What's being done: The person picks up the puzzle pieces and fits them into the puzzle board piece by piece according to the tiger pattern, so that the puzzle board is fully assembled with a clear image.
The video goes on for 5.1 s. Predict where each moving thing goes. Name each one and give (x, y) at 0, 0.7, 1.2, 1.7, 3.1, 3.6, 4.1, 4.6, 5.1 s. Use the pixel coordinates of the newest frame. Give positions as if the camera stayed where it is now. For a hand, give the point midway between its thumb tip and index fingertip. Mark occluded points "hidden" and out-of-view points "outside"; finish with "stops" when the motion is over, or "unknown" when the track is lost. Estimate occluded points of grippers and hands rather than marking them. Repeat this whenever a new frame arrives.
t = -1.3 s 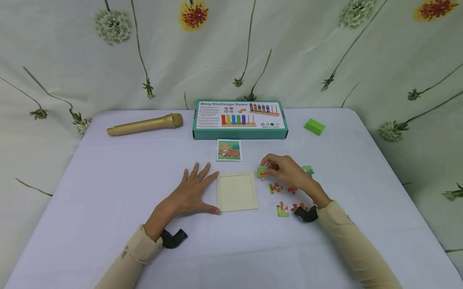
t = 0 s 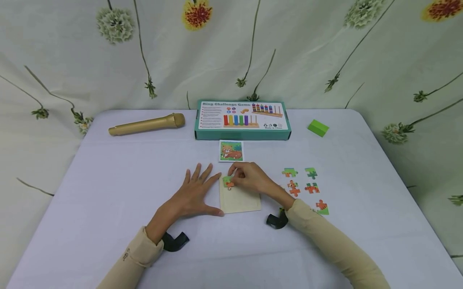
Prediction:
green and orange edge puzzle piece: (290, 173) (290, 173) (290, 173) (290, 173) (290, 175) (289, 174) (278, 168) (256, 175) (242, 182)
right hand: (222, 178) (219, 185) (218, 184) (221, 186) (280, 173) (280, 172) (271, 166) (250, 173) (237, 179)

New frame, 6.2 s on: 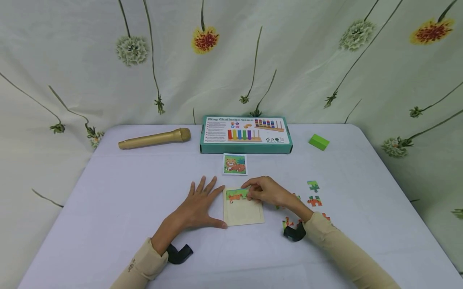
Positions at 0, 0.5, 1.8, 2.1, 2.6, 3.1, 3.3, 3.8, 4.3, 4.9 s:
right hand: (236, 191) (236, 192) (236, 194) (234, 195) (234, 194) (235, 196) (235, 196) (236, 196) (249, 189) (294, 177)

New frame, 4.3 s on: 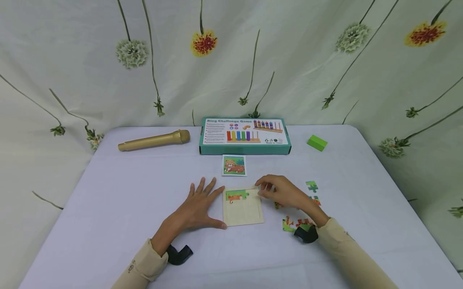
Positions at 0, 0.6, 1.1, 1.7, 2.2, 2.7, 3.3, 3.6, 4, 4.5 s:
green and teal corner puzzle piece: (312, 185) (312, 185) (312, 185) (312, 185) (313, 183) (301, 181) (285, 180) (276, 183) (266, 186) (254, 192)
right hand: (248, 189) (293, 177) (301, 185) (303, 182) (303, 181) (292, 179) (277, 179) (269, 181) (259, 183) (247, 189)

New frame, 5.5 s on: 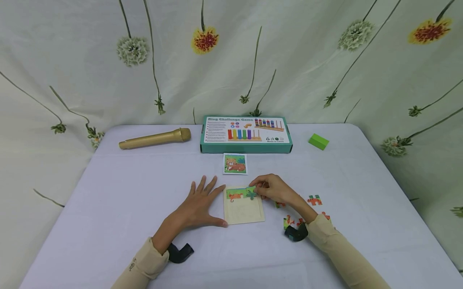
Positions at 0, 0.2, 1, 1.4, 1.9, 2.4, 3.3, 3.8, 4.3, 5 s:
right hand: (243, 188) (243, 189) (243, 189) (243, 188) (243, 189) (241, 189) (268, 193) (271, 202) stops

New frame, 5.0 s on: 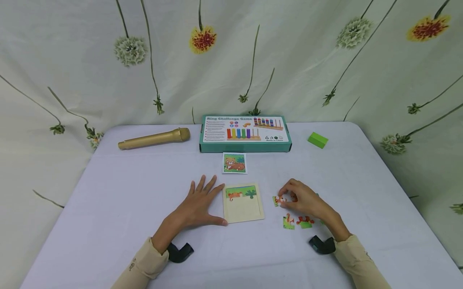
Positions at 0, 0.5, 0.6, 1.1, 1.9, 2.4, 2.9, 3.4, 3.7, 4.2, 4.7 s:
tiger face puzzle piece: (280, 201) (279, 198) (279, 197) (270, 196) (245, 200) (241, 199) (234, 200) stops
right hand: (270, 201) (269, 198) (269, 197) (260, 193) (238, 197) (232, 196) (226, 200) stops

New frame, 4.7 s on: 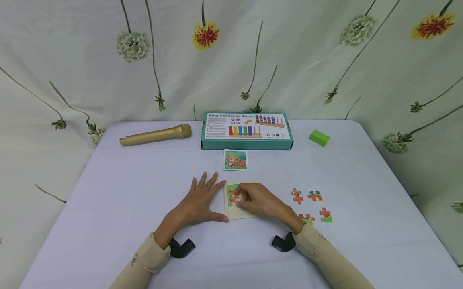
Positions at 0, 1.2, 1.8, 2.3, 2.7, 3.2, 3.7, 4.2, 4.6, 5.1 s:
right hand: (227, 200) (227, 200) (227, 198) (243, 185) (244, 185) (246, 185) (275, 187) (287, 194) stops

